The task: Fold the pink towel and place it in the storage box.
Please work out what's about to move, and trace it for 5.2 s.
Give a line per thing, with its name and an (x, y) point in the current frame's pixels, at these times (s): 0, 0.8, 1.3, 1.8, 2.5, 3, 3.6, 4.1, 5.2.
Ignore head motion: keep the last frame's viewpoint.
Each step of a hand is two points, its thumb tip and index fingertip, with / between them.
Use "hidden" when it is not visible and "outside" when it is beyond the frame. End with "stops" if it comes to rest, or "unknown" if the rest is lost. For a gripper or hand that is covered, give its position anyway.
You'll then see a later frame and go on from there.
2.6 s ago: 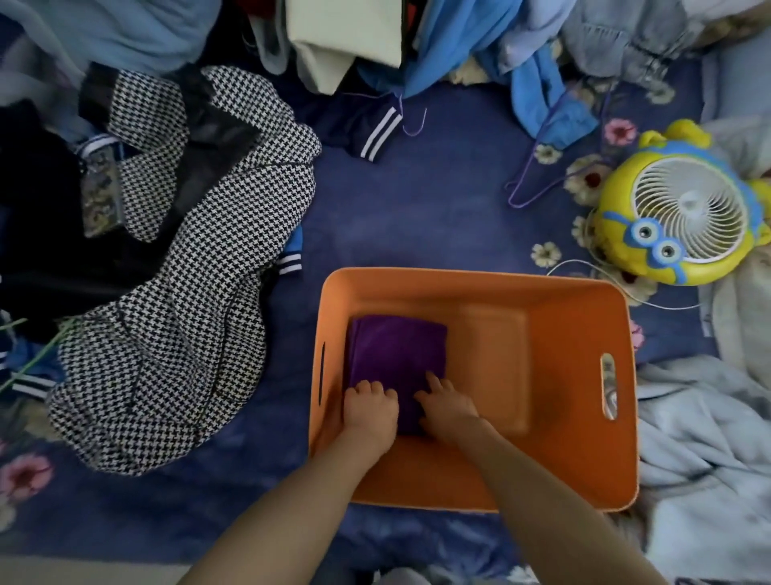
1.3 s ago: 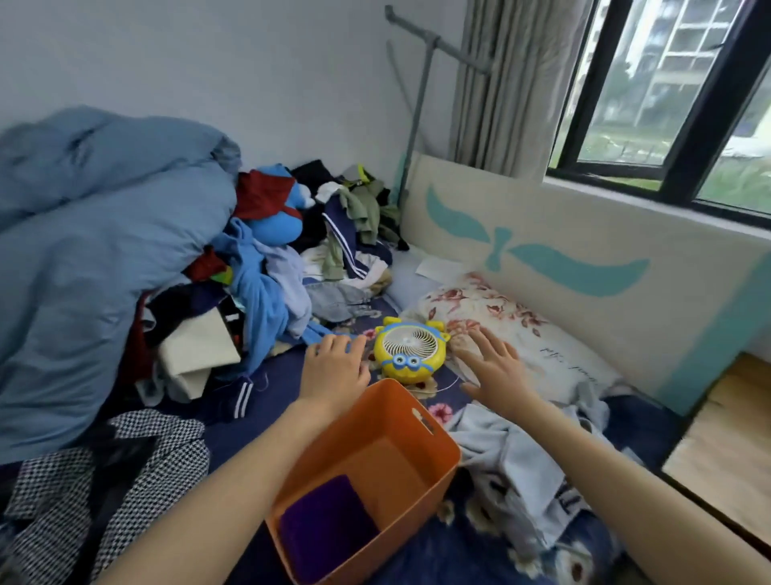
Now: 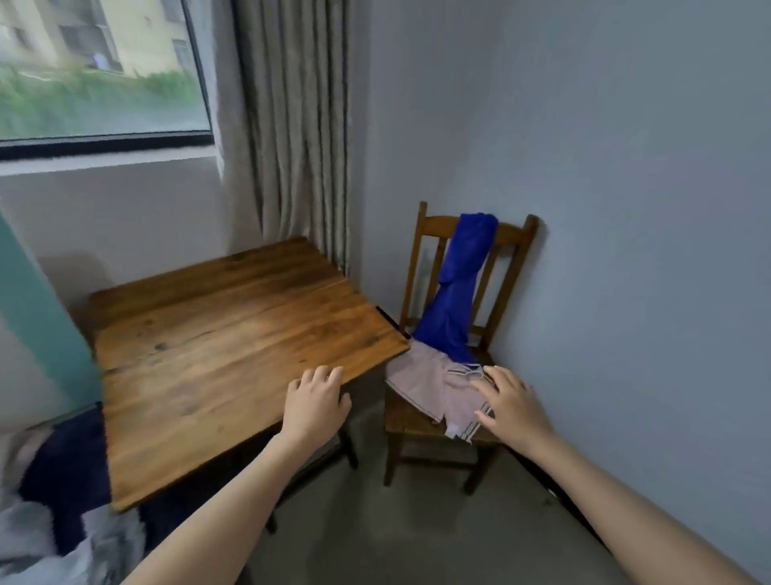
pink towel with striped border: (436, 386) (436, 386) (436, 386) (436, 386) (436, 386) (447, 391) (476, 376) (482, 313) (488, 300)
left hand: (347, 384)/(343, 361) (525, 398)/(517, 384) (491, 379)/(480, 370) (494, 375)/(483, 375) (515, 441)/(492, 425) (495, 453)/(488, 441) (486, 363)/(481, 362) (500, 248)/(507, 244) (509, 248)/(505, 245)
right hand: (480, 430)/(474, 393) (617, 402)/(610, 383) (578, 369)/(566, 357) (551, 348)/(538, 340) (537, 417)/(517, 407) (510, 417)/(505, 415) (525, 364)/(519, 359) (522, 254)/(523, 253) (527, 202)/(525, 209)

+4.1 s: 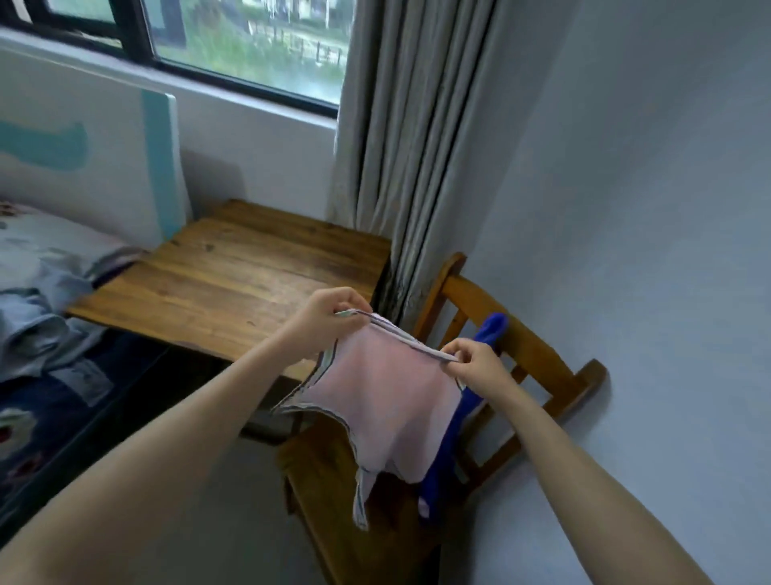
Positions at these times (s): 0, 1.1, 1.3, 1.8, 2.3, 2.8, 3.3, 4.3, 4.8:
pink towel with striped border: (385, 404) (399, 395) (393, 394) (378, 390) (361, 378) (353, 287) (383, 392) (365, 490) (359, 491)
left hand: (365, 318)/(369, 317) (385, 330)/(386, 322) (370, 309)/(372, 317) (348, 371)/(347, 368) (251, 305)/(254, 299) (250, 180)/(242, 171) (285, 350)/(280, 348) (290, 476)/(290, 477) (300, 458)/(303, 454)
right hand: (436, 361)/(434, 359) (406, 270)/(395, 278) (417, 280)/(411, 275) (428, 251)/(418, 260) (462, 266)/(468, 265) (500, 178)/(504, 177) (492, 336)/(493, 339) (416, 444)/(413, 446) (387, 430)/(389, 430)

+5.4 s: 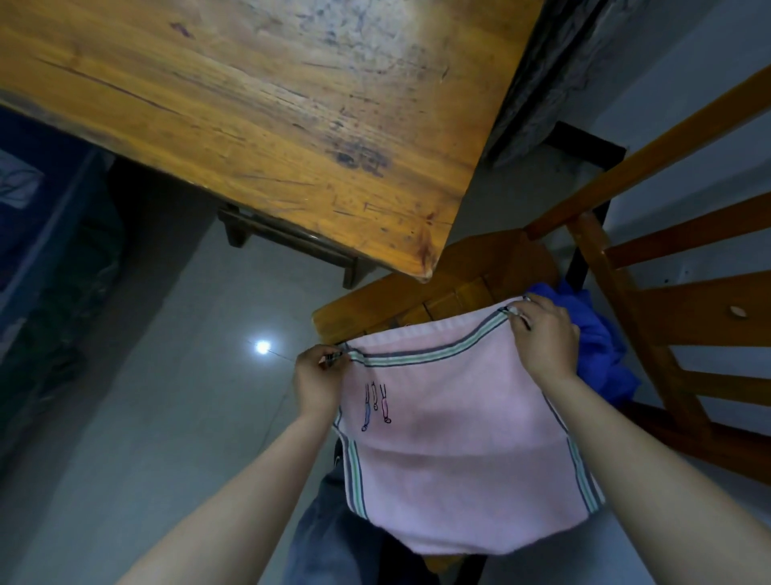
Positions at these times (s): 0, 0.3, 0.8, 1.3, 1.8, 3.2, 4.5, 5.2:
pink towel with striped border: (455, 434) (457, 430) (462, 440) (491, 535) outside (478, 486) (462, 442) (454, 435)
left hand: (342, 355)/(343, 354) (343, 357)/(346, 357) (334, 369)/(340, 368) (301, 484)/(289, 458) outside (331, 547)/(336, 564) (353, 389)/(349, 371) (376, 470)/(352, 435)
right hand: (518, 313)/(516, 302) (524, 316)/(518, 308) (561, 342)/(551, 329) (688, 435)/(689, 423) outside (662, 557)/(659, 560) (552, 365)/(577, 344) (542, 443)/(554, 415)

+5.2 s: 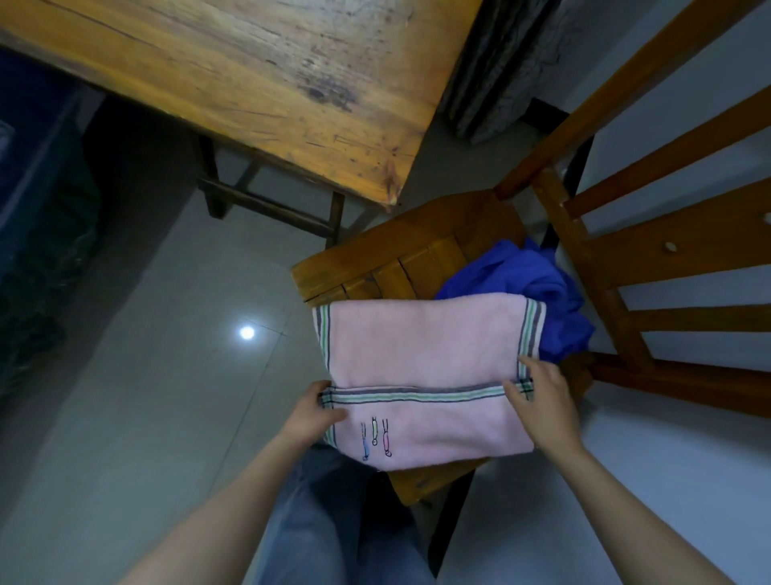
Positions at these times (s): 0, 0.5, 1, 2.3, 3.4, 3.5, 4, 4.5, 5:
pink towel with striped border: (428, 380) (430, 382) (434, 373) (472, 367) (408, 355) (406, 355) (412, 358) (411, 353) (529, 373)
left hand: (354, 412)/(332, 385) (322, 425)/(316, 415) (312, 355)/(301, 348) (375, 377)/(366, 345) (394, 363)/(382, 327) (391, 365)/(372, 339) (378, 449)/(400, 383) (382, 423)/(395, 379) (397, 427)/(463, 372)
right hand: (507, 384)/(520, 360) (527, 413)/(541, 387) (554, 347)/(560, 331) (569, 380)/(576, 379) (408, 371)/(422, 321) (409, 373)/(420, 330) (448, 421)/(437, 385) (438, 420)/(440, 379) (562, 453)/(581, 426)

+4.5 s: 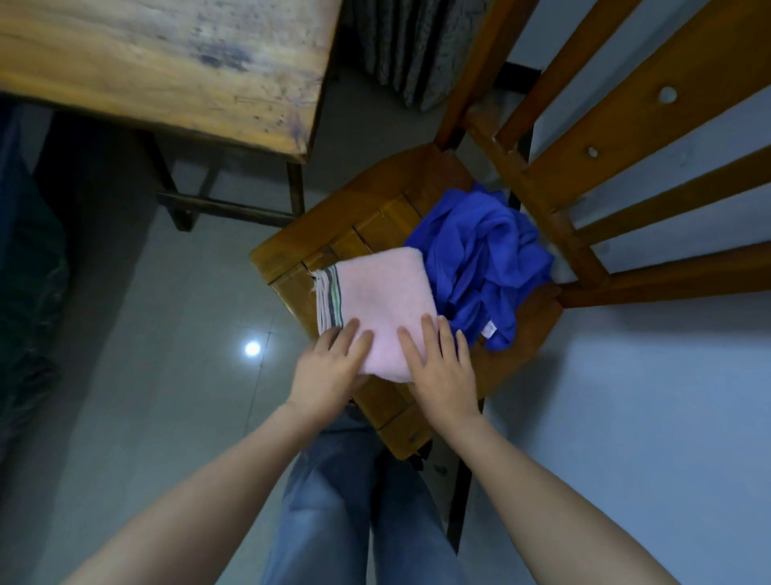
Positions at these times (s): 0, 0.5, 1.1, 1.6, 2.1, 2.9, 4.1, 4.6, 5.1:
pink towel with striped border: (376, 310) (437, 264) hidden hidden hidden hidden hidden outside outside
left hand: (359, 383)/(362, 337) (339, 362)/(375, 284) unknown
right hand: (415, 371)/(408, 329) (496, 352)/(497, 314) unknown

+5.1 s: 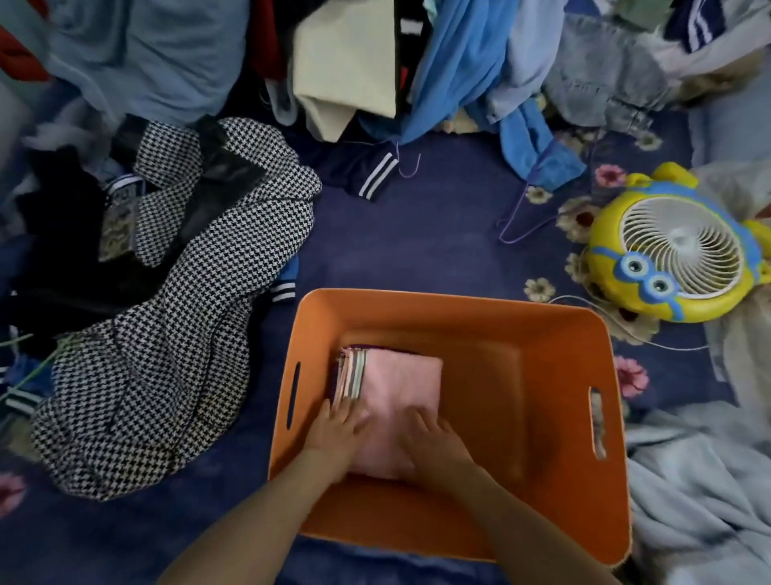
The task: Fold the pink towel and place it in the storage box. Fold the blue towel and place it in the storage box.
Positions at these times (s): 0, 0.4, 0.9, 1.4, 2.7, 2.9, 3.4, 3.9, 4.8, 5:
left hand: (349, 458)/(374, 410) (381, 439)/(373, 375) (375, 423)/(370, 373) (474, 472)/(500, 395) unknown
right hand: (401, 457)/(399, 408) (405, 417)/(400, 372) (438, 427)/(438, 378) outside/(705, 547) unknown

